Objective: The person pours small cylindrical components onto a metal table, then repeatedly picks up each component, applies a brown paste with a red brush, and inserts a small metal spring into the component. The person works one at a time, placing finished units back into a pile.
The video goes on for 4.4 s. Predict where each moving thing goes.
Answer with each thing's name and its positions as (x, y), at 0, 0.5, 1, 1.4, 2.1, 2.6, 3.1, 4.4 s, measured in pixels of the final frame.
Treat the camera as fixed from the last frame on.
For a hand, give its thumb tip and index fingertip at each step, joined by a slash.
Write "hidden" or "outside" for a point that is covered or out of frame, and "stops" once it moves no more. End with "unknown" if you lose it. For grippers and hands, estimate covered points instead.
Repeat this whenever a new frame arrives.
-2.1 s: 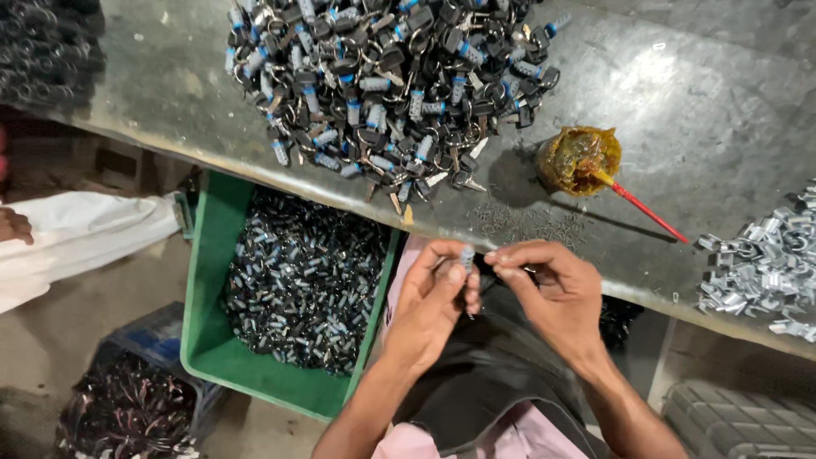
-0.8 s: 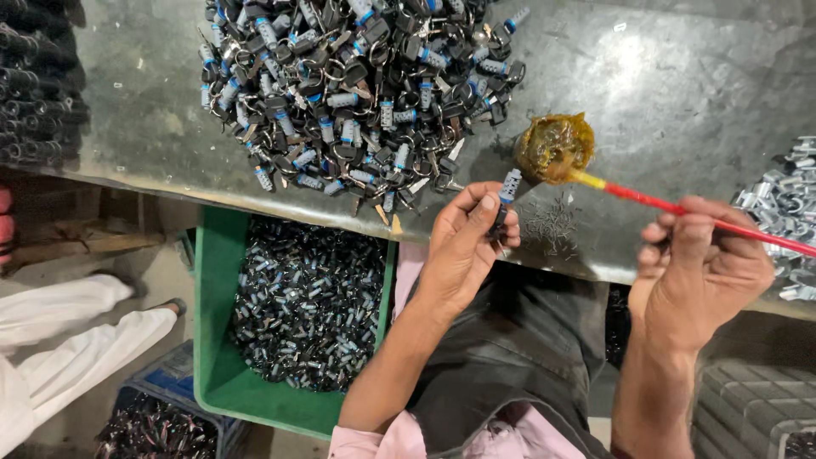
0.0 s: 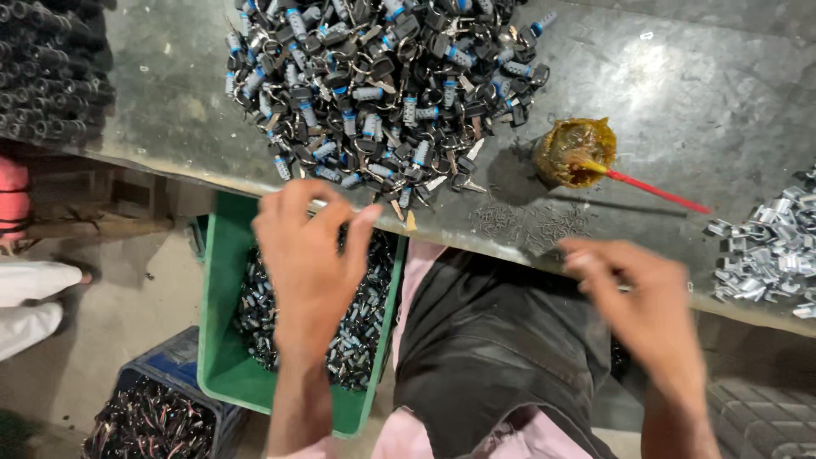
red-handled brush: (644, 186) (644, 186) (644, 186) (644, 186) (687, 224) (698, 209) (652, 201) (652, 201)
grey-blue lock cylinder with key: hidden (390, 162) (452, 270) (487, 278) (528, 188) hidden hidden hidden
grey-blue lock cylinder with key: hidden hidden hidden hidden hidden hidden (411, 71) (437, 248)
left hand: (388, 211)/(370, 211) (398, 172)/(384, 163) (445, 272)/(458, 259) (471, 280)/(484, 274) (505, 201)/(518, 193) (420, 215)/(409, 207) (424, 90)/(408, 84) (465, 259)/(466, 261)
right hand: (579, 255)/(570, 240) (468, 224)/(476, 202) (489, 280)/(493, 270) (498, 288)/(508, 278) (696, 228)/(692, 228) (654, 227)/(633, 221) (464, 246)/(467, 221) (480, 266)/(483, 256)

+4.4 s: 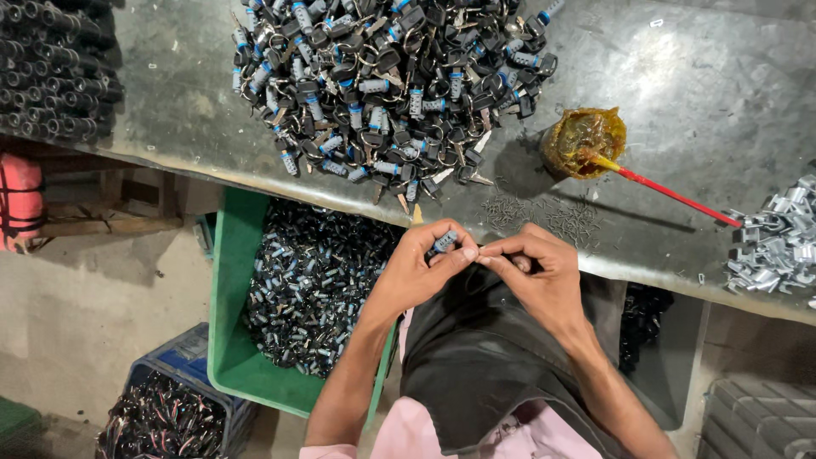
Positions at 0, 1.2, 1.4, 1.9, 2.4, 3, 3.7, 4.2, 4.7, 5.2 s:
red-handled brush: (666, 193) (666, 193) (666, 193) (666, 193) (666, 193) (666, 193) (666, 193) (661, 191) (716, 219) (648, 177)
grey-blue lock cylinder with key: (444, 242) (449, 236) (455, 232) (463, 237) (488, 249) (501, 257) (518, 240) (512, 228) (531, 187) hidden
left hand: (472, 254)/(473, 255) (473, 242)/(471, 249) (475, 232)/(470, 236) (459, 245)/(470, 226) (480, 257)/(492, 244) (488, 262)/(505, 248) (499, 244)/(513, 241) (492, 239)/(504, 227) (506, 194)/(521, 188) (357, 241)/(349, 230)
right hand: (487, 260)/(490, 250) (484, 250)/(488, 240) (488, 245)/(496, 239) (493, 253)/(502, 247) (499, 260)/(507, 252) (558, 263)/(565, 215) (537, 252)/(553, 234) (695, 214)/(677, 194) (712, 211)/(700, 207) (477, 260)/(478, 231)

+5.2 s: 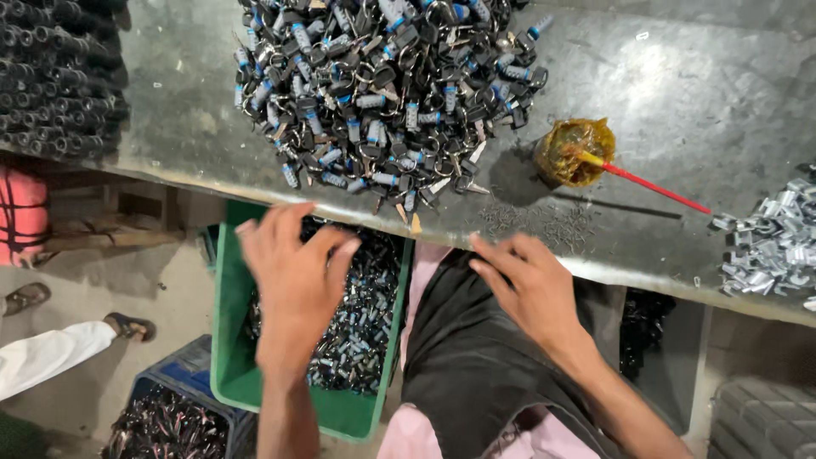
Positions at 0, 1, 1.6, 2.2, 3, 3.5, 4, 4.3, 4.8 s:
red-handled brush: (644, 184) (644, 184) (644, 184) (705, 219) (634, 182) stops
grey-blue lock cylinder with key: hidden (463, 216) (502, 264) (523, 177) hidden hidden hidden hidden hidden
grey-blue lock cylinder with key: hidden hidden hidden hidden hidden (367, 166) (466, 252) (462, 294) hidden
left hand: (357, 250)/(350, 240) (457, 218)/(475, 206) (494, 268)/(510, 254) (500, 186)/(516, 179) (426, 125)/(398, 121) (355, 155)/(372, 158) (457, 261)/(467, 242) (444, 272)/(447, 272) (377, 108)/(374, 97)
right hand: (477, 268)/(477, 239) (517, 256)/(522, 248) (514, 273)/(532, 265) (705, 223)/(699, 223) (492, 264)/(489, 240) (466, 256)/(465, 226) (497, 270)/(502, 265) (508, 261)/(519, 258) (529, 263)/(529, 263)

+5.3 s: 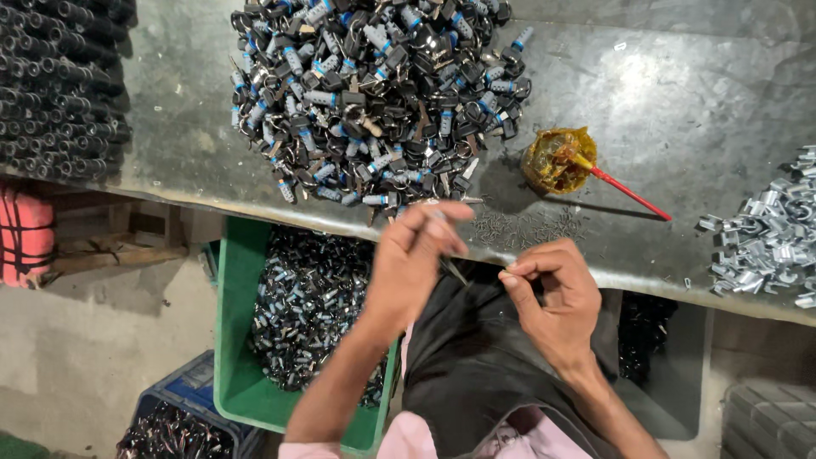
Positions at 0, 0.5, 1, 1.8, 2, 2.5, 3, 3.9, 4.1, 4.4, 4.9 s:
red-handled brush: (621, 187) (621, 187) (621, 187) (693, 208) (665, 188) (629, 182) stops
grey-blue lock cylinder with key: (440, 223) (482, 263) (492, 279) (527, 200) hidden hidden hidden hidden hidden hidden hidden
grey-blue lock cylinder with key: hidden hidden hidden hidden hidden hidden hidden (478, 263) (483, 266) (492, 264) (495, 267)
left hand: (442, 219)/(456, 221) (474, 274)/(484, 257) (480, 279)/(499, 264) (507, 205)/(522, 196) (420, 248)/(422, 243) (447, 133)/(433, 118) (458, 224)/(463, 205) (469, 274)/(475, 261) (473, 275)/(481, 265) (482, 274)/(490, 265) (486, 272)/(495, 262)
right hand: (505, 274)/(518, 269) (492, 279)/(506, 271) (542, 278)/(543, 227) (690, 203)/(680, 200) (645, 210)/(624, 207) (486, 244)/(484, 217) (473, 240)/(475, 202) (489, 277)/(498, 268) (494, 279)/(502, 269) (502, 278)/(511, 267) (509, 282)/(519, 270)

